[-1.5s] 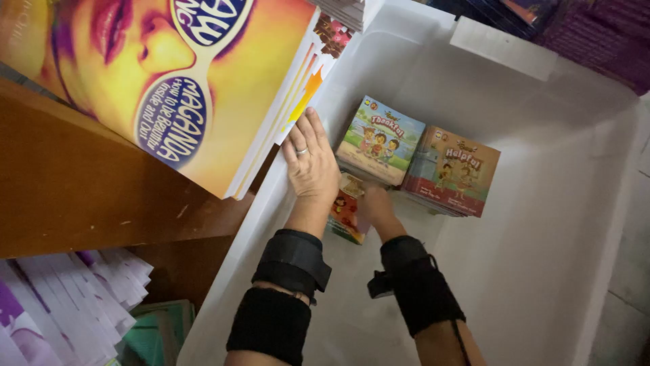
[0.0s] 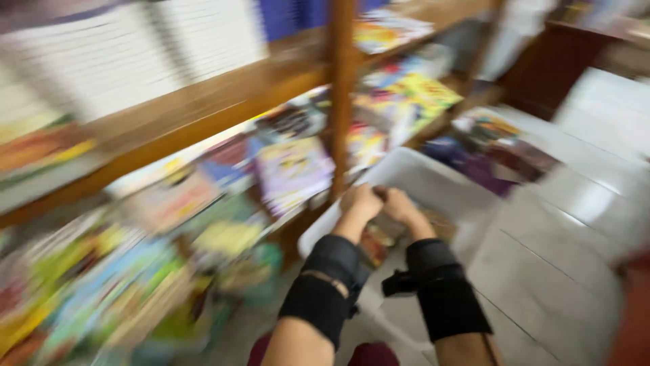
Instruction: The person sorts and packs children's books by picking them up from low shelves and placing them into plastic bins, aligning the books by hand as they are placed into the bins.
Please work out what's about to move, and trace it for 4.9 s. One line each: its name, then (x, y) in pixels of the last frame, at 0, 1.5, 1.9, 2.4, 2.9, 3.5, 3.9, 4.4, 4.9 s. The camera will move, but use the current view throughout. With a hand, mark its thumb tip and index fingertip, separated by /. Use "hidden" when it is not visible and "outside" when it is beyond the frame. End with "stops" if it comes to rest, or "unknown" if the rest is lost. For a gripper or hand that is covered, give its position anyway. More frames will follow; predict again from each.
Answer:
bundle of light-blue Thankful books: (124, 295) (137, 300) (139, 297) (137, 300) (137, 304) (140, 290) (116, 290) (104, 292) (120, 291)
left hand: (379, 195)/(369, 193) (136, 333)/(137, 336) (136, 331)/(135, 331) (133, 340)/(123, 336) (129, 337)/(128, 337) (134, 329)/(116, 318) (108, 315)/(74, 306) (100, 309)/(64, 300) (108, 310)/(86, 302)
right hand: (375, 202)/(372, 190) (185, 282)/(195, 259) (181, 293)/(191, 272) (179, 299)/(192, 278) (182, 295)/(193, 279) (190, 279)/(192, 262) (162, 268)/(163, 251) (150, 269)/(150, 247) (169, 267)/(170, 258)

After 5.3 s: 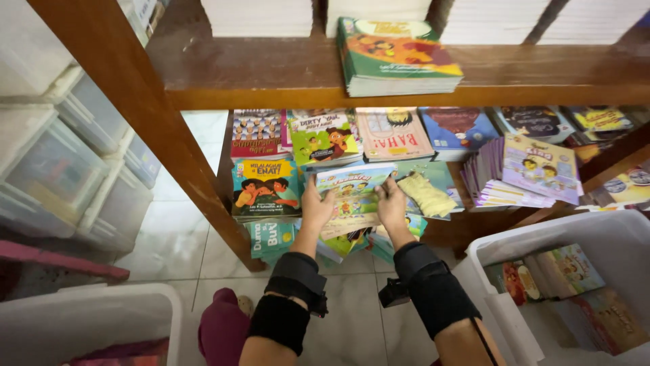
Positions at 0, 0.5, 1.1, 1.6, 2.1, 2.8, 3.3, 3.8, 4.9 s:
bundle of light-blue Thankful books: (354, 181) (455, 174) outside outside (581, 276) (567, 264) (564, 264) (568, 262) (564, 246)
left hand: (333, 188)/(321, 173) (431, 177)/(428, 178) outside outside/(647, 235) (562, 232)/(573, 212) (561, 228)/(571, 210) (559, 228)/(571, 210) (556, 230)/(571, 212) (615, 237)/(608, 212)
right hand: (377, 187)/(381, 183) (498, 181)/(502, 171) outside outside (586, 305)/(585, 302) (573, 290)/(574, 289) (566, 288)/(568, 291) (564, 283)/(574, 286) outside

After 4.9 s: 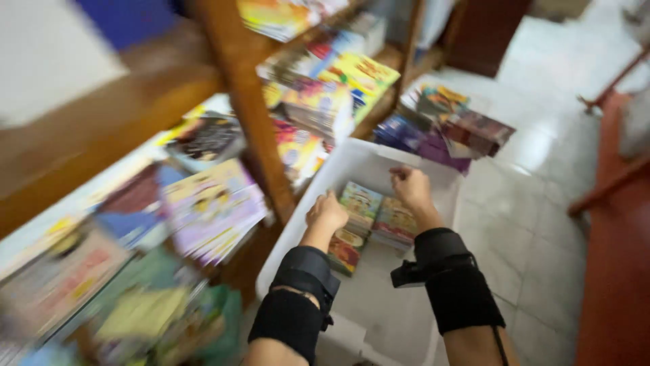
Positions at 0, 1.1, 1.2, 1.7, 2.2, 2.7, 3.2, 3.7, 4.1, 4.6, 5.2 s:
left hand: (343, 210)/(329, 190) outside outside outside outside outside outside outside outside outside outside
right hand: (396, 176)/(394, 170) (143, 337)/(138, 320) (135, 341)/(133, 321) (116, 344)/(125, 313) outside/(110, 346) outside/(127, 347) outside/(127, 351) outside/(133, 349) outside/(149, 346) outside/(109, 346) (66, 362)/(63, 347)

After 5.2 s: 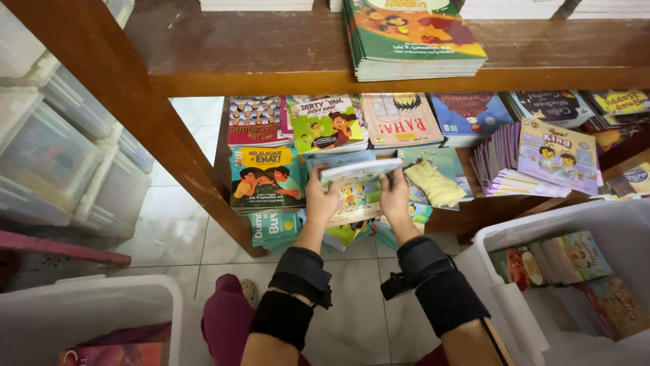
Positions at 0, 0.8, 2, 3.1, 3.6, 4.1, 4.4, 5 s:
bundle of light-blue Thankful books: (360, 173) (355, 188) (359, 185) (372, 174) outside outside outside (596, 291)
left hand: (335, 181)/(329, 168) (336, 191)/(323, 179) (335, 199)/(325, 182) (343, 186)/(340, 172) outside outside outside (577, 225)/(584, 203)
right hand: (383, 176)/(387, 167) (391, 188)/(390, 179) (391, 185)/(391, 169) (405, 182)/(406, 177) outside outside outside (622, 316)/(620, 313)

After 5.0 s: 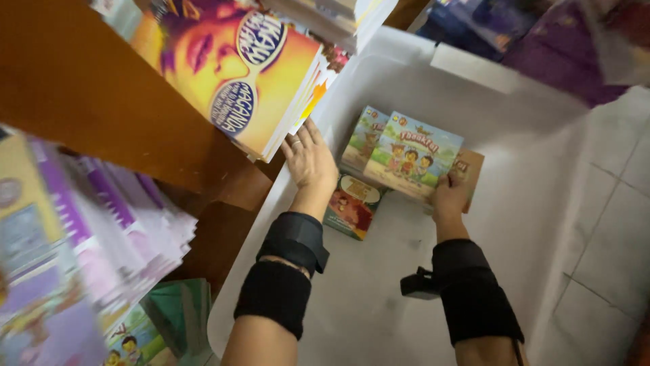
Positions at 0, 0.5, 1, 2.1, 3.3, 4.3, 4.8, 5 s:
bundle of light-blue Thankful books: (413, 157) (386, 142) (383, 140) (380, 141) (370, 128) stops
left hand: (321, 148)/(302, 116) (317, 143)/(305, 118) (316, 141)/(305, 115) (315, 143)/(304, 117) outside outside outside outside
right hand: (442, 176)/(439, 172) (414, 158)/(413, 157) (410, 154)/(413, 156) (408, 159)/(412, 141) unknown

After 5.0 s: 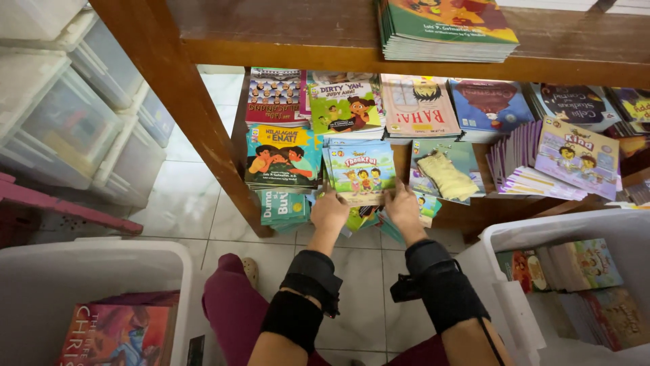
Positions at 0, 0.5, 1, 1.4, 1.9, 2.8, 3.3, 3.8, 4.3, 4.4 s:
bundle of light-blue Thankful books: (362, 172) (365, 181) (378, 192) (382, 177) (375, 180) outside outside outside (612, 276) (605, 269)
left hand: (341, 195)/(338, 196) (345, 199)/(340, 202) (356, 211)/(351, 194) (352, 185)/(338, 162) (349, 180)/(343, 163) (580, 180)/(586, 182) outside (642, 267)/(641, 245) (568, 222)/(579, 203) (566, 222)/(579, 202)
right hand: (385, 191)/(398, 176) (393, 197)/(399, 184) (413, 199)/(419, 188) (403, 179)/(405, 172) (401, 177)/(401, 176) outside outside outside (605, 310)/(610, 311) (597, 302)/(598, 302)

